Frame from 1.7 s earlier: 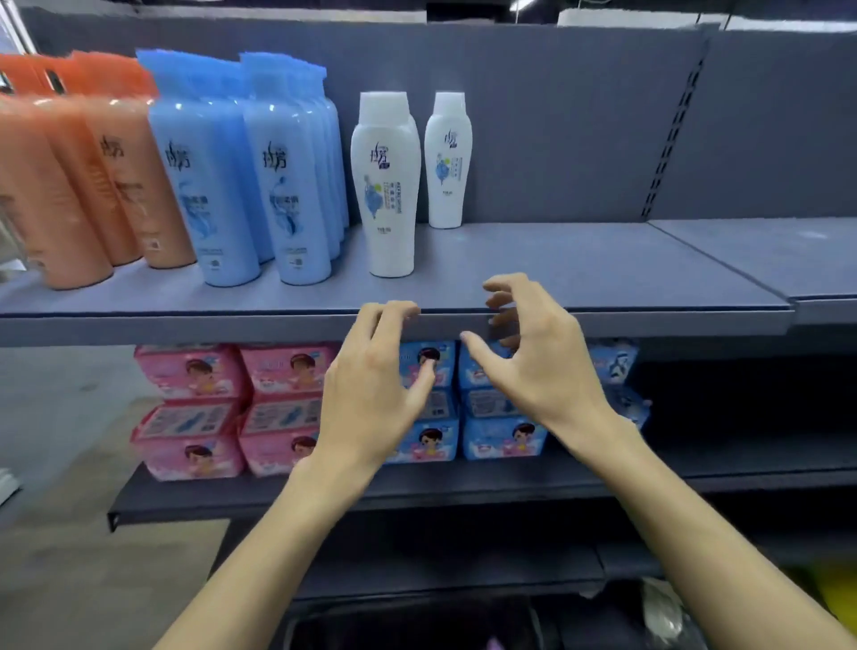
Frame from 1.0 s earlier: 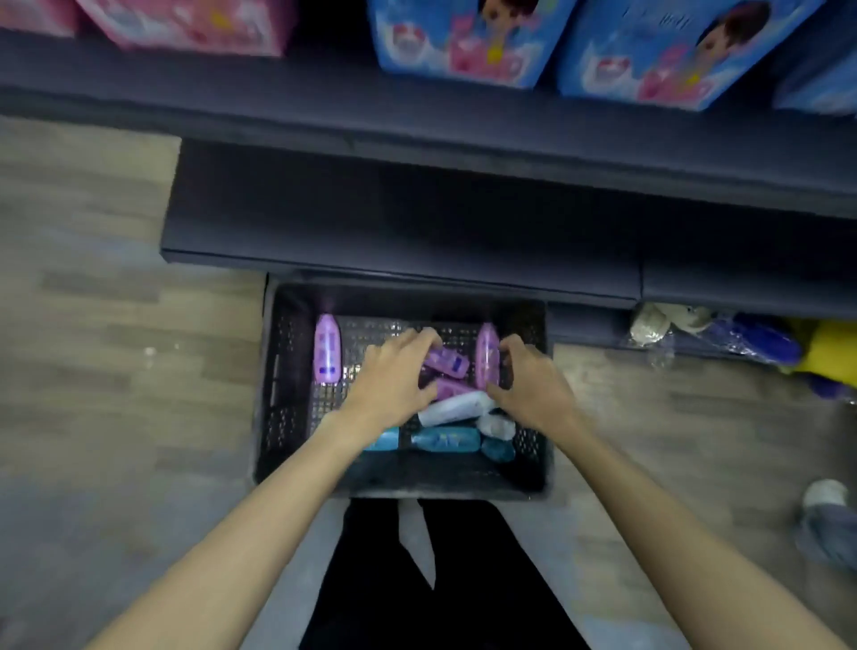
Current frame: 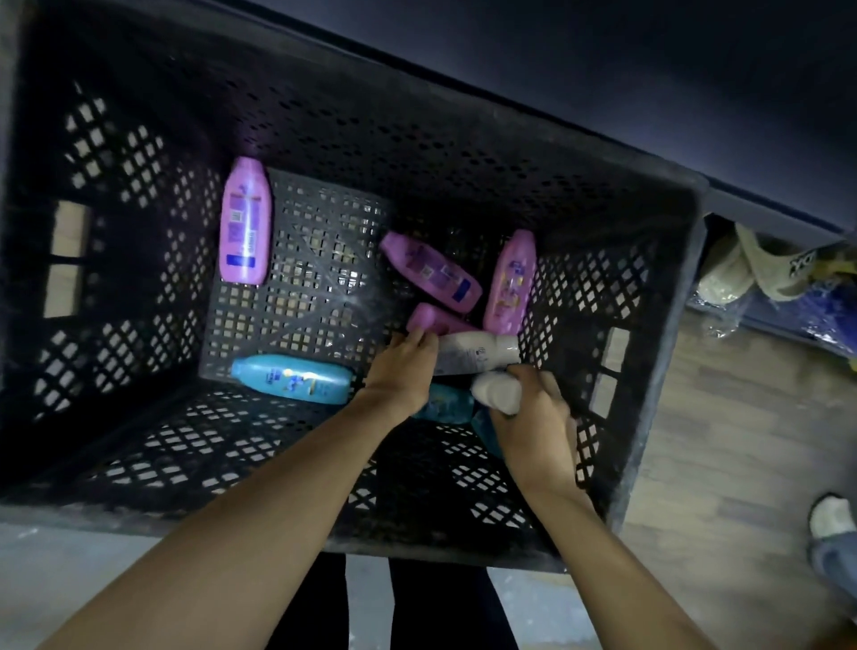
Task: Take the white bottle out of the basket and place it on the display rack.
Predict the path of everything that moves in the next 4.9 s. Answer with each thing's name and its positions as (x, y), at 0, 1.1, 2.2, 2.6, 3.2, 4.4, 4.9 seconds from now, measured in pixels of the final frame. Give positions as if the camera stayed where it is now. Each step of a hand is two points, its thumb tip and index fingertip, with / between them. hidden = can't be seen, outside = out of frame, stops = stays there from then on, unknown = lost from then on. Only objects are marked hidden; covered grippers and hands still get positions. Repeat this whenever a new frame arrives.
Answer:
white shampoo bottle: (466, 352) (366, 302) (365, 300) (366, 295) (308, 268) hidden hidden
white shampoo bottle: (505, 393) (458, 341) (500, 294) (484, 284) (448, 239) hidden hidden
left hand: (413, 385)/(427, 347) (366, 341)/(356, 302) (386, 322)/(339, 295) (390, 320)/(344, 294) (371, 336)/(267, 208) unknown
right hand: (500, 404)/(506, 367) (453, 383)/(492, 341) (498, 325)/(529, 288) (471, 322)/(514, 281) (402, 335)/(509, 145) unknown

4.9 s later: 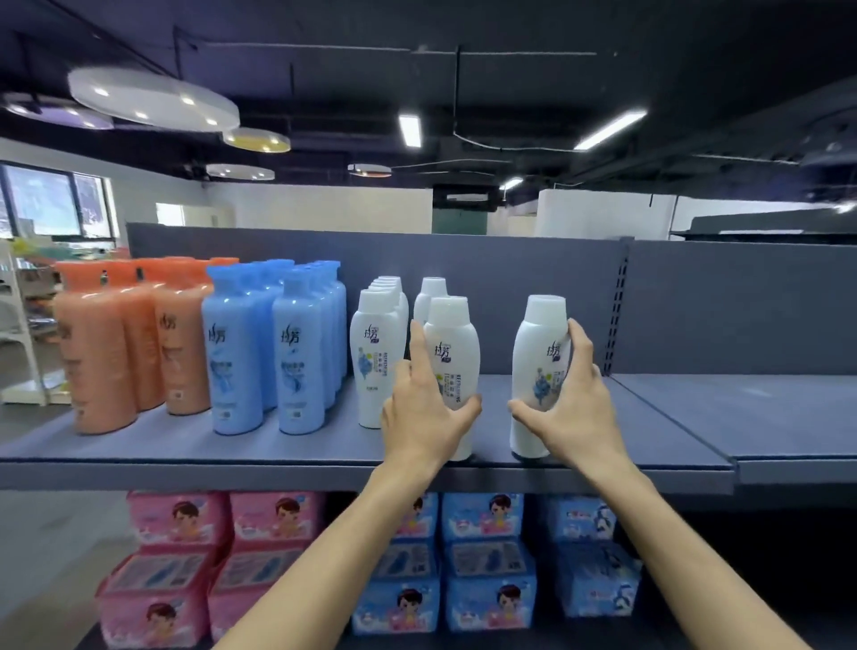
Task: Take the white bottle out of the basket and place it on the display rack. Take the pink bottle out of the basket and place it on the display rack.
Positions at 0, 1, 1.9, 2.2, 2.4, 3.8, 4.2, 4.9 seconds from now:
white shampoo bottle: (450, 375) (441, 318) (425, 328) (425, 328) (425, 328) hidden hidden hidden
white shampoo bottle: (540, 375) (527, 353) (500, 352) (447, 343) (436, 339) hidden hidden hidden
left hand: (478, 393)/(412, 316) (449, 349)/(406, 310) (467, 411)/(451, 373) (420, 411)/(400, 374) (403, 407)/(384, 368) outside outside outside
right hand: (510, 402)/(570, 321) (502, 391)/(555, 316) (479, 389)/(529, 319) (430, 381)/(478, 323) (420, 375)/(463, 328) outside outside outside

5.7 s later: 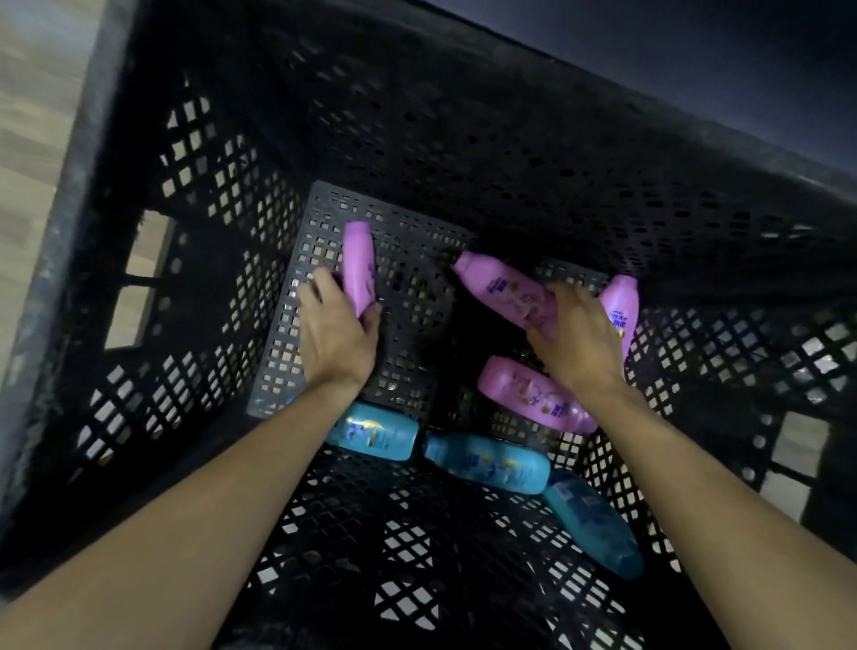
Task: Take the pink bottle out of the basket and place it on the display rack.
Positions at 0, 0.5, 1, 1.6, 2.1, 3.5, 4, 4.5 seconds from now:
pink shampoo bottle: (359, 272) (351, 280) (366, 333) hidden hidden hidden hidden hidden
pink shampoo bottle: (513, 295) (500, 291) (541, 306) hidden hidden hidden hidden hidden
left hand: (372, 305)/(337, 283) (368, 326)/(326, 280) (414, 413)/(371, 338) unknown
right hand: (535, 328)/(549, 293) (516, 329)/(531, 277) (519, 381)/(582, 305) unknown

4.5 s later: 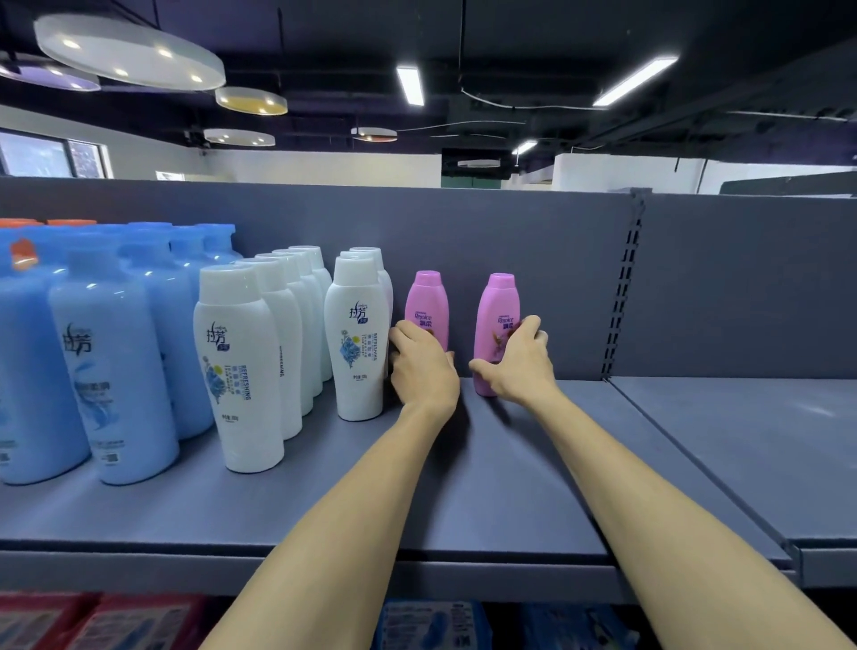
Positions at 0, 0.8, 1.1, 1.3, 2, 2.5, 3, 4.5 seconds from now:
pink shampoo bottle: (427, 319) (411, 307) (359, 306) stops
pink shampoo bottle: (497, 331) (490, 329) (476, 334) (437, 335) (412, 326) (407, 326) (360, 343) (360, 343)
left hand: (448, 351)/(411, 336) (458, 353)/(401, 326) (431, 377)/(411, 357) (403, 366)/(356, 344) (378, 381)/(341, 342) (376, 387)/(336, 342) (367, 376)/(311, 327) outside
right hand: (472, 365)/(516, 338) (471, 364)/(511, 341) (454, 365)/(499, 342) (415, 367)/(464, 342) (397, 361)/(445, 340) (403, 342)/(448, 332) (344, 308)/(372, 283) outside

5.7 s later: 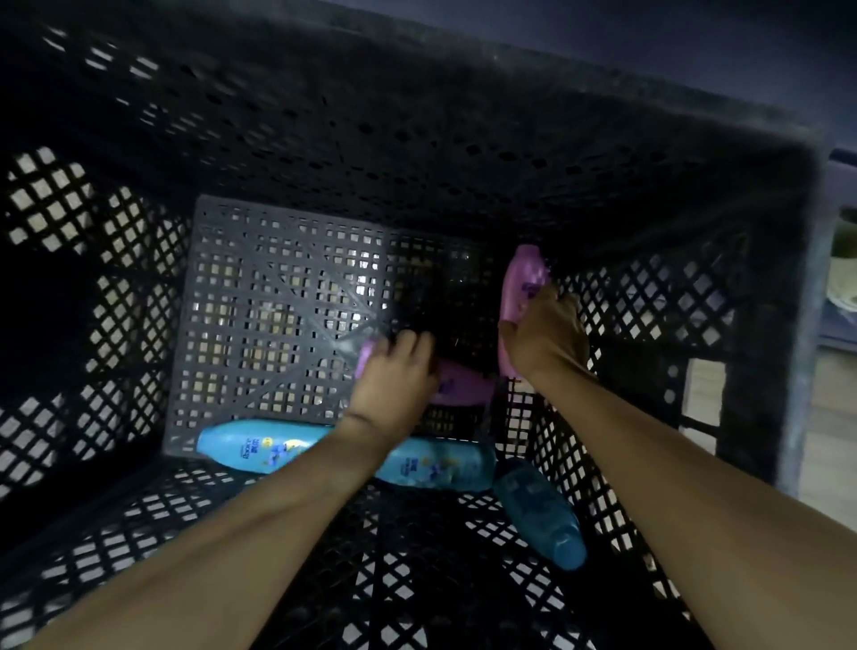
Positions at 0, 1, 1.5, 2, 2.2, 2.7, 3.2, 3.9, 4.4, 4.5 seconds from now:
pink shampoo bottle: (438, 381) (217, 148) hidden hidden hidden hidden hidden hidden hidden hidden
pink shampoo bottle: (521, 306) (588, 65) hidden hidden hidden hidden hidden hidden hidden hidden
right hand: (505, 320)/(543, 287) (432, 271)/(704, 80) unknown

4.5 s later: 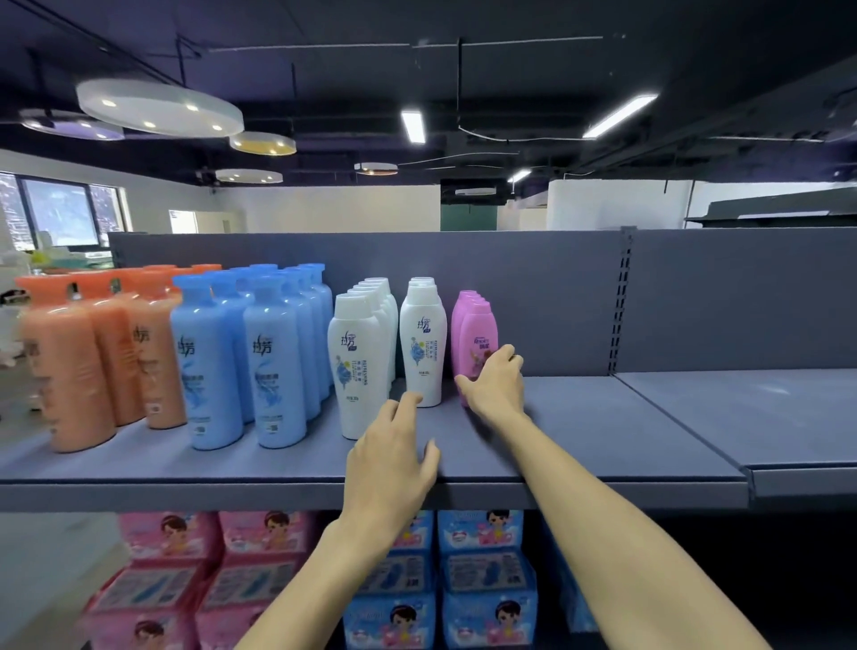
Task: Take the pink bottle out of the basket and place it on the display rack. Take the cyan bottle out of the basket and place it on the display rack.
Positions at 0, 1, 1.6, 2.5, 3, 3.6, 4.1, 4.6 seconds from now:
cyan shampoo bottle: outside outside outside outside outside outside outside (604, 438)
cyan shampoo bottle: outside outside outside outside outside outside outside (688, 421)
left hand: (433, 431)/(421, 391) outside outside outside outside outside outside/(460, 649) (624, 468)/(556, 434)
right hand: (458, 379)/(496, 362) outside outside outside outside outside outside (638, 452)/(699, 416)

